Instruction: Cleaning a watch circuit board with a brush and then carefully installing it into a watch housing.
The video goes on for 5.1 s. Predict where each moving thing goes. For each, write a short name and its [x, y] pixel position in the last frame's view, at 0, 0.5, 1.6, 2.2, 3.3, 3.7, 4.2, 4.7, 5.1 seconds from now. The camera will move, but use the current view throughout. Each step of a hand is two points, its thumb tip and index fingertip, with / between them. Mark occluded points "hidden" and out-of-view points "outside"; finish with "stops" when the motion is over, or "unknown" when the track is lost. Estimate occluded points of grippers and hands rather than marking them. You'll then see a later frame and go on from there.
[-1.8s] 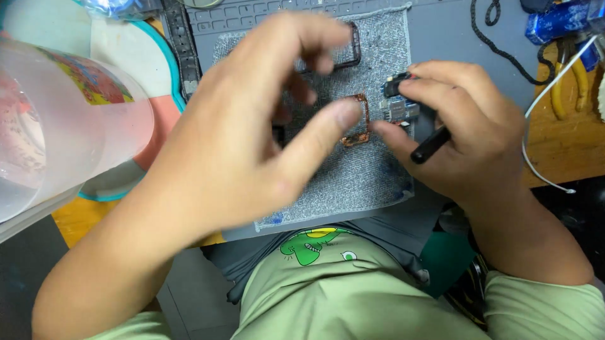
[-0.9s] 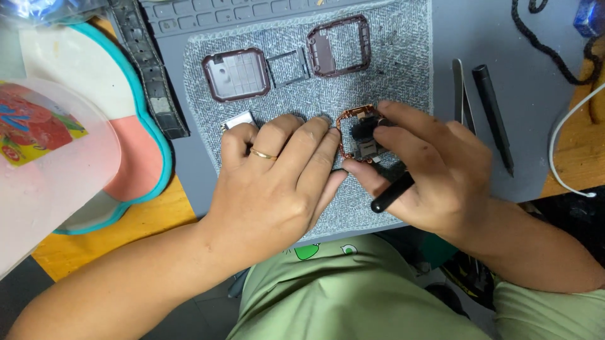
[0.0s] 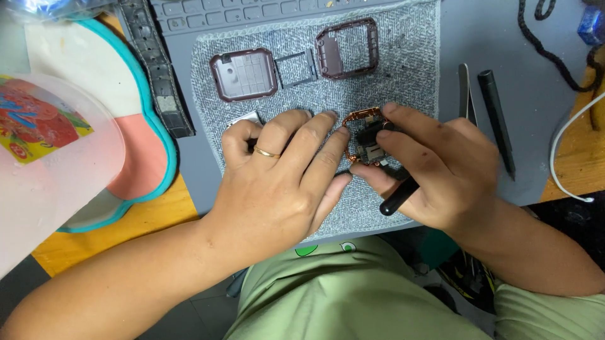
watch circuit board: [372, 142] [365, 138] [367, 134] [371, 148] [324, 152] [326, 154] [324, 150] [321, 152] [317, 149]
orange watch housing: [364, 137] [364, 137] [364, 137] [369, 144] [328, 150] [328, 152] [326, 147] [325, 149] [321, 147]
black brush with pink bristles: [401, 195] [386, 193] [421, 180] [417, 185] [413, 213] [403, 224] [393, 230] [387, 229] [379, 224]
left hand: [348, 172]/[339, 130] [347, 170]/[338, 130] [350, 161]/[338, 135] [332, 175]/[340, 135] [306, 166]/[325, 108] [311, 164]/[324, 111] [307, 169]/[317, 115] [302, 162]/[313, 111] [306, 159]/[312, 110]
right hand: [355, 171]/[384, 140] [351, 166]/[373, 137] [394, 147]/[395, 121] [380, 172]/[387, 113] [333, 185]/[348, 138] [336, 186]/[345, 150] [336, 176]/[347, 152] [331, 181]/[346, 147] [329, 179]/[338, 142]

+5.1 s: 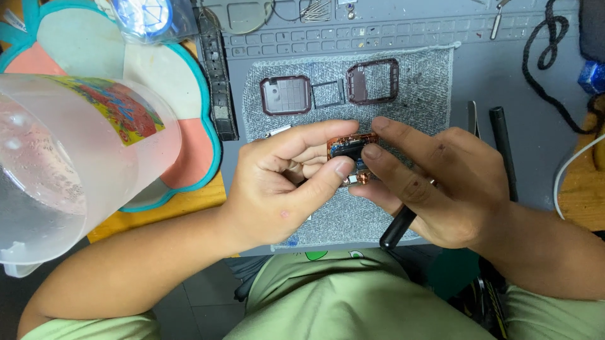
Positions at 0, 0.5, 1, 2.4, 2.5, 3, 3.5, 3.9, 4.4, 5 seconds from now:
watch circuit board: [354, 160] [353, 168] [356, 169] [362, 178] [362, 178] [351, 157] [358, 159] [361, 160] [351, 153] [353, 153]
orange watch housing: [353, 160] [351, 169] [354, 173] [360, 180] [360, 181] [349, 157] [354, 159] [358, 159] [348, 152] [349, 151]
black brush with pink bristles: [399, 225] [422, 230] [434, 219] [437, 192] [438, 193] [437, 183] [420, 180] [410, 177] [395, 226] [380, 230]
left hand: [344, 166]/[353, 129] [347, 168]/[352, 140] [352, 174]/[359, 143] [361, 180]/[365, 138] [361, 181]/[364, 137] [346, 153]/[353, 123] [349, 155]/[353, 129] [353, 161]/[358, 134] [342, 149]/[346, 120] [343, 148]/[348, 121]
right hand: [358, 187]/[372, 155] [366, 195]/[367, 165] [368, 175]/[381, 165] [375, 189]/[375, 157] [375, 188]/[375, 158] [378, 183]/[373, 125] [359, 183]/[359, 130] [357, 178]/[361, 132] [351, 191]/[353, 181] [360, 179]/[343, 183]

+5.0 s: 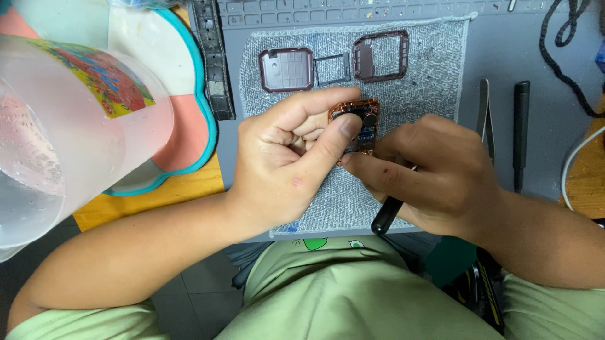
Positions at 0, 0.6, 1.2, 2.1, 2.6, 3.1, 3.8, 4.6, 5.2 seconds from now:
watch circuit board: [359, 132] [366, 143] [371, 146] [376, 131] stops
orange watch housing: [355, 130] [363, 143] [370, 146] [376, 131] stops
black brush with pink bristles: [388, 214] [429, 203] [441, 199] outside [599, 14] [551, 19] stops
dark precision screwdriver: [521, 136] [521, 136] [521, 136] [521, 136] [521, 136] [521, 136] outside outside [548, 68]
left hand: [351, 125]/[356, 95] [361, 136]/[367, 106] [350, 138]/[344, 69] [343, 150]/[336, 133] [356, 149]/[350, 143] [358, 148]/[352, 138] [361, 150]/[360, 140] [361, 149]/[362, 142] [356, 148]/[376, 144]
right hand: [366, 160]/[349, 164] [365, 183]/[394, 136] [373, 180]/[407, 129] outside/[594, 46] [555, 6]/[579, 19] [532, 130]/[558, 89] outside [600, 33]/outside [540, 73]/[535, 45]

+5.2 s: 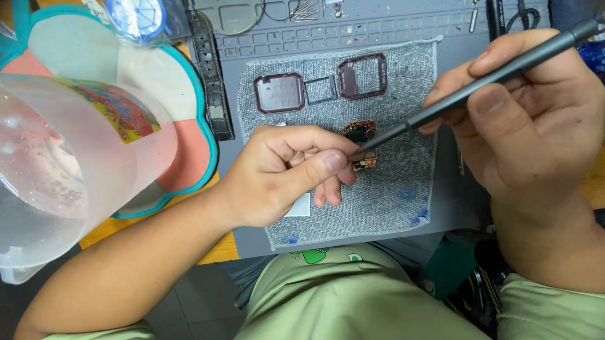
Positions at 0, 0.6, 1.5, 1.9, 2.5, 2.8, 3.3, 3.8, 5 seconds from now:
dark precision screwdriver: [477, 87] [470, 114] [467, 131] [468, 133] [456, 148] [454, 145] [469, 92] [460, 130] [445, 137]
left hand: [338, 160]/[356, 155] [321, 121]/[335, 143] [327, 128]/[346, 126] [326, 125]/[346, 124] [318, 114]/[337, 113] [320, 119]/[341, 121] [376, 200]/[379, 165] [368, 171]/[375, 147] [364, 170]/[372, 148]
right hand: [481, 89]/[478, 66] [499, 118]/[517, 89] [476, 142]/[506, 119] [470, 148]/[504, 123] [439, 154]/[481, 134] [441, 147]/[483, 131] [471, 109]/[507, 89] [432, 147]/[453, 114] [415, 151]/[430, 119]

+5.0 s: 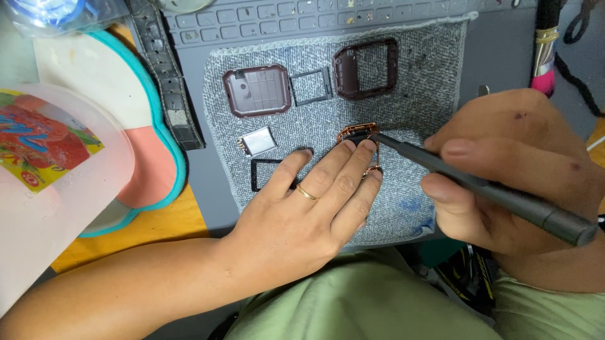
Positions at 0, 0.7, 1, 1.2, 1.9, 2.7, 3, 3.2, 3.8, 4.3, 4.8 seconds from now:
dark precision screwdriver: [477, 185] [487, 167] [462, 187] [468, 179] [450, 202] [447, 211] [454, 200] [457, 197] [456, 210] [440, 220] [443, 210]
left hand: [362, 206]/[374, 173] [362, 223]/[372, 184] [363, 229]/[374, 187] [367, 230]/[372, 187] [366, 232]/[372, 190] [360, 238]/[374, 193] [362, 239]/[377, 197] [363, 241]/[378, 199] [361, 243]/[375, 199] [359, 241]/[373, 196] [357, 237]/[370, 193]
right hand: [430, 187]/[456, 151] [396, 168]/[420, 149] [447, 198]/[427, 140] [417, 195]/[445, 152] [422, 209]/[438, 183] [442, 221]/[435, 185] [452, 218]/[451, 157] [417, 214]/[464, 178] [447, 238]/[436, 163] [420, 236]/[414, 194] [396, 221]/[423, 194]

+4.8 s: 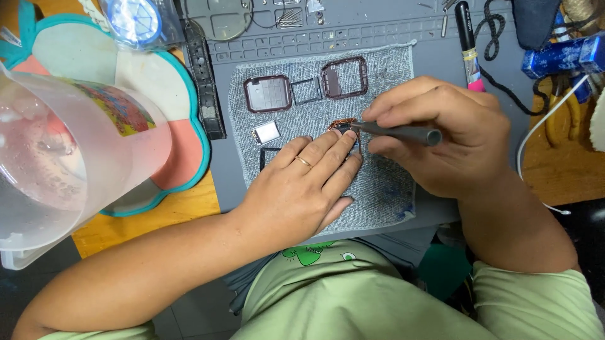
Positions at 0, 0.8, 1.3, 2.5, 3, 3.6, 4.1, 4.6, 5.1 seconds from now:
dark precision screwdriver: [395, 132] [392, 131] [401, 141] [410, 125] [462, 72] [453, 101] [450, 111] [448, 115] [447, 130]
left hand: [349, 200]/[356, 157] [350, 198]/[359, 156] [352, 197]/[360, 155] [353, 197]/[360, 156] [360, 190]/[364, 153] [326, 149]/[349, 141] [324, 137]/[343, 140] [322, 133]/[339, 139] [320, 130]/[335, 135]
right hand: [368, 145]/[382, 124] [368, 143]/[382, 121] [365, 147]/[395, 129] [368, 135]/[397, 112] [430, 68]/[443, 57] [467, 96]/[460, 80] [462, 110]/[464, 87] [452, 115]/[459, 95] [439, 137]/[459, 112]

